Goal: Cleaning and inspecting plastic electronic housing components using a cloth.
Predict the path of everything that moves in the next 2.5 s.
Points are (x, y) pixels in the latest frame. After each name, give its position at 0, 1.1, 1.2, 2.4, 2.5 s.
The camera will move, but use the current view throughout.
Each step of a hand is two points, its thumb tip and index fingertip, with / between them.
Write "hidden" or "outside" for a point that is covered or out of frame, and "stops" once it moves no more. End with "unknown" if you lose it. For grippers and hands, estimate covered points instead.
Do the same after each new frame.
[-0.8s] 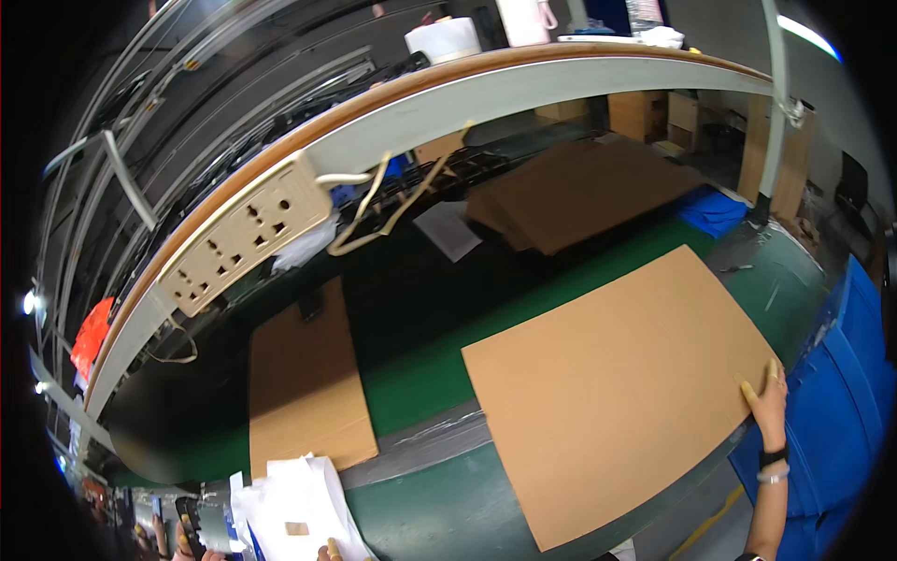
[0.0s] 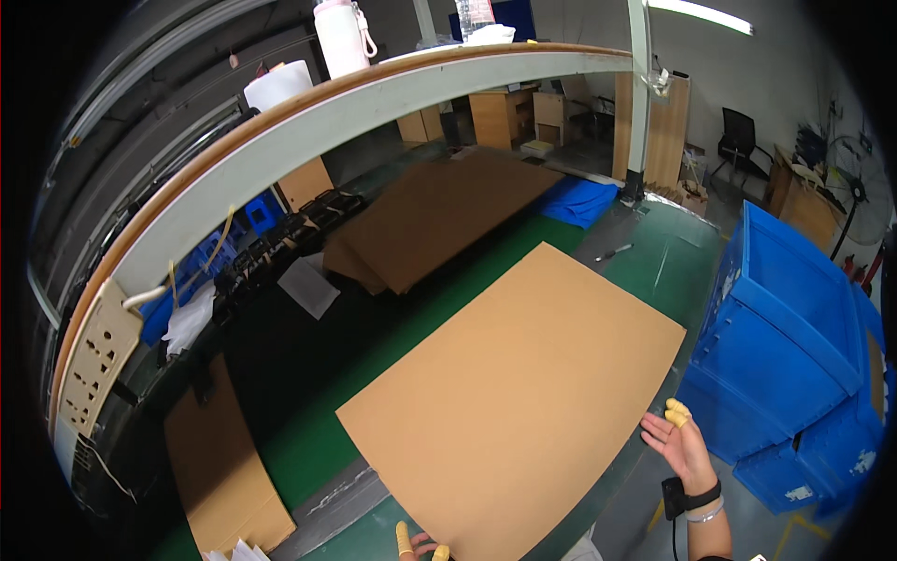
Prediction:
large brown cardboard sheet: (516, 400) (544, 273) (539, 266) hidden hidden
left hand: (441, 550)/(397, 523) (431, 377)/(408, 372) (437, 396)/(409, 392) (452, 489)/(418, 487) (455, 489)/(421, 486)
right hand: (678, 410)/(669, 403) (590, 272)/(583, 266) (578, 266)/(572, 261) (677, 137)/(642, 150) (611, 75)/(587, 74)

